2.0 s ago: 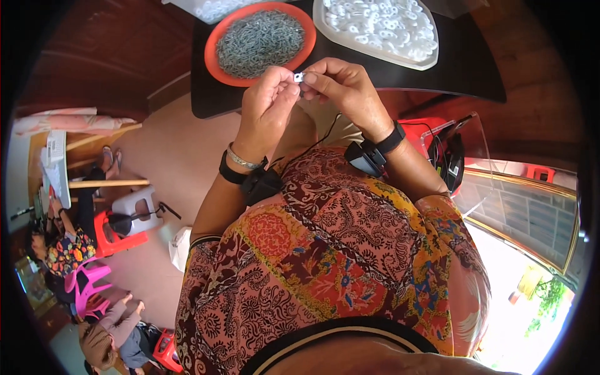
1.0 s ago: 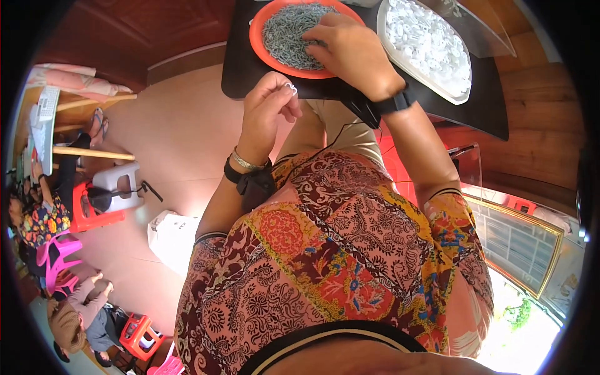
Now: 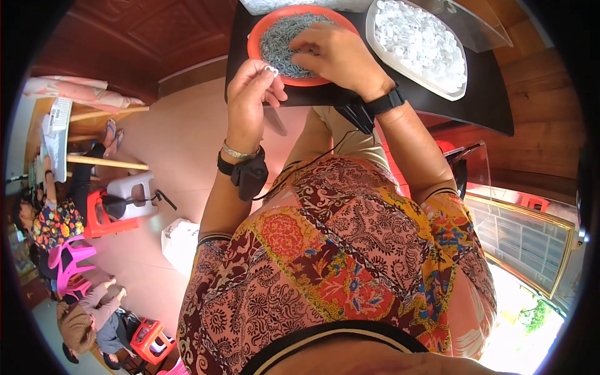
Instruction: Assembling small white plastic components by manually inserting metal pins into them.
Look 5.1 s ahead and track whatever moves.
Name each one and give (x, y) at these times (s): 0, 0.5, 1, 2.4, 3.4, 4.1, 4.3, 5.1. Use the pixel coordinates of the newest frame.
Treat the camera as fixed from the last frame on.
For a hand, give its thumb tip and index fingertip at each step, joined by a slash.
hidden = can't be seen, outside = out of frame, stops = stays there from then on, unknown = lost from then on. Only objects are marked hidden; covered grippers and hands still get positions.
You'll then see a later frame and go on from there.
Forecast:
small white plastic insert: (272, 70) (276, 77) (286, 71) (291, 40) (290, 33) (269, 46) (285, 51) (312, 69)
left hand: (269, 70)/(276, 76) (272, 77)/(279, 82) (281, 71)/(287, 76) (284, 40)/(293, 44) (284, 32)/(291, 36) (263, 46)/(270, 49) (278, 50)/(285, 55) (309, 68)/(312, 75)
right hand: (300, 54)/(300, 45) (309, 40)/(312, 37) (307, 39)/(316, 37) (299, 39)/(301, 42) (307, 37)/(305, 37) (310, 50)/(306, 42) (311, 39)/(310, 40) (322, 62)/(319, 63)

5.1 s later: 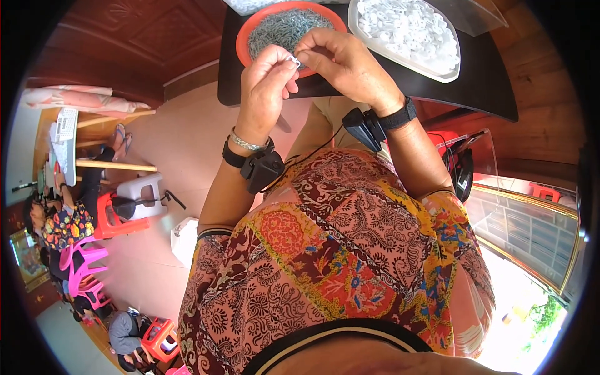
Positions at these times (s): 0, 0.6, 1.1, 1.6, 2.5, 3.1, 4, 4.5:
small white plastic insert: (294, 62) (293, 66) (300, 71) (309, 73) (310, 69) (330, 66) (321, 76) (323, 76)
small metal pin: (296, 56) (296, 61) hidden hidden hidden (332, 58) hidden hidden
white two-hole plastic housing: hidden hidden hidden hidden hidden (344, 54) (324, 68) (323, 68)
left hand: (291, 61)/(295, 67) (295, 68)/(296, 75) (301, 72)/(307, 78) (305, 71)/(309, 80) (306, 69)/(311, 76) (324, 63)/(329, 71) (316, 73)/(318, 82) (313, 74)/(320, 80)
right hand: (303, 54)/(301, 55) (304, 64)/(303, 62) (320, 70)/(319, 61) (394, 15)/(393, 8) (365, 7)/(370, 4) (352, 54)/(342, 44) (331, 69)/(323, 58) (324, 87)/(322, 60)

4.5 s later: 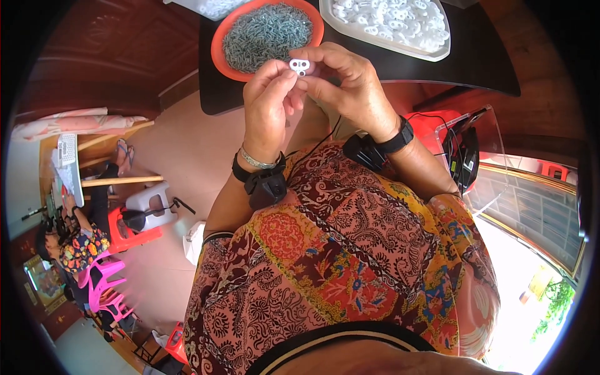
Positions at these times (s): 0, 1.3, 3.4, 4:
small white plastic insert: (300, 73) (297, 88) hidden hidden
white two-hole plastic housing: (299, 65) (297, 80) hidden hidden
left hand: (290, 73)/(299, 77) (298, 91)/(290, 72) (268, 91)/(267, 92) (279, 92)/(278, 93)
right hand: (304, 83)/(296, 57) (305, 99)/(288, 72) outside outside

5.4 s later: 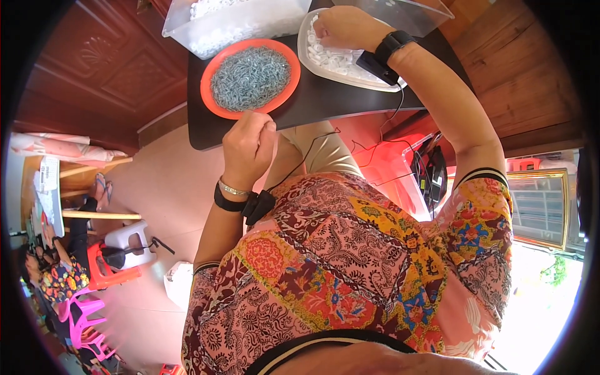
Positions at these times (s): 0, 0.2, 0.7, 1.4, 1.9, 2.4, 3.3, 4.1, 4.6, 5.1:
small white plastic insert: hidden hidden hidden (259, 107) (248, 120) (238, 132) (252, 105) (262, 112) stops
left hand: (271, 124)/(270, 125) (270, 123)/(270, 124) (279, 95)/(281, 98) (253, 108)/(260, 117) (246, 136)/(251, 141) (232, 133)/(239, 137) (247, 105)/(254, 111) (259, 112)/(263, 117) stops
right hand: (325, 36)/(330, 35) (335, 36)/(340, 32) (354, 24)/(353, 21) (271, 102)/(268, 105) (256, 134)/(259, 134) (256, 91)/(254, 85) (257, 81)/(257, 90) (266, 96)/(263, 104) (265, 101)/(263, 106) (275, 104)/(271, 99)

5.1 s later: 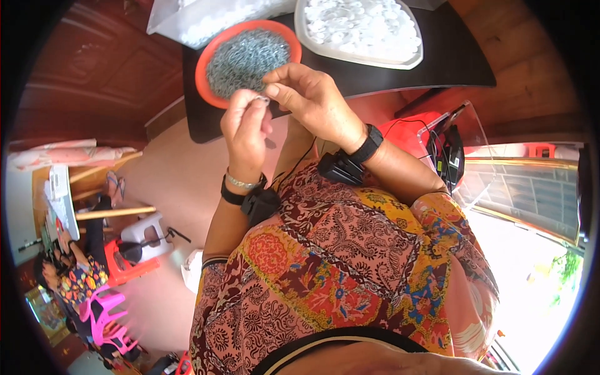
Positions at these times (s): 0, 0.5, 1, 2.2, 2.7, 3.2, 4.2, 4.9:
small white plastic insert: (263, 99) (270, 102) (278, 96) (270, 102) (270, 102) (269, 103) (271, 109) (275, 105)
white two-hole plastic housing: hidden hidden (371, 7) (283, 102) (273, 77) (268, 90) (270, 95) (274, 97)
left hand: (260, 101)/(266, 106) (263, 101)/(270, 108) (270, 94)/(278, 102) (261, 100)/(270, 106) (264, 103)/(271, 108) stops
right hand: (276, 88)/(271, 83) (370, 25)/(368, 21) (377, 12)/(369, 8) (287, 105)/(279, 100) (282, 74)/(276, 70) (280, 87)/(275, 86) (279, 95)/(271, 90) (278, 115)/(273, 92)

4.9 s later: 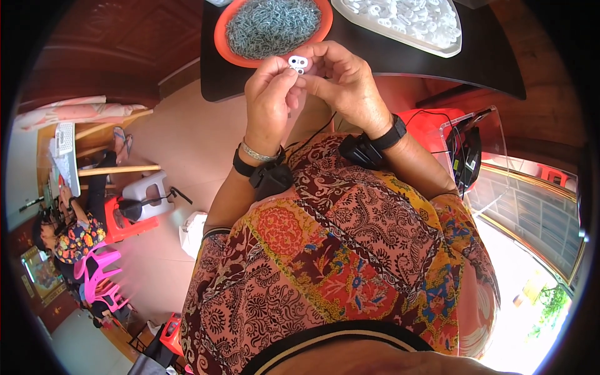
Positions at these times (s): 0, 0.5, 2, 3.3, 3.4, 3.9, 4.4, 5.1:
small white plastic insert: (298, 70) (300, 74) (302, 81) (314, 80) (314, 80) (319, 77) (340, 68) hidden
white two-hole plastic housing: (298, 62) (301, 66) (303, 77) (313, 74) (314, 76) (319, 74) (342, 65) hidden
left hand: (289, 68)/(300, 73) (298, 77)/(293, 61) (299, 83)/(295, 75) (310, 86)/(303, 67) (312, 88)/(305, 69) (316, 80)/(311, 67) (314, 71)/(315, 61) (308, 79)/(308, 77)
right hand: (301, 81)/(298, 57) (306, 86)/(299, 58) (309, 90)/(297, 76) (321, 92)/(309, 67) (322, 91)/(310, 69) (331, 83)/(317, 71) (353, 67)/(344, 55) outside

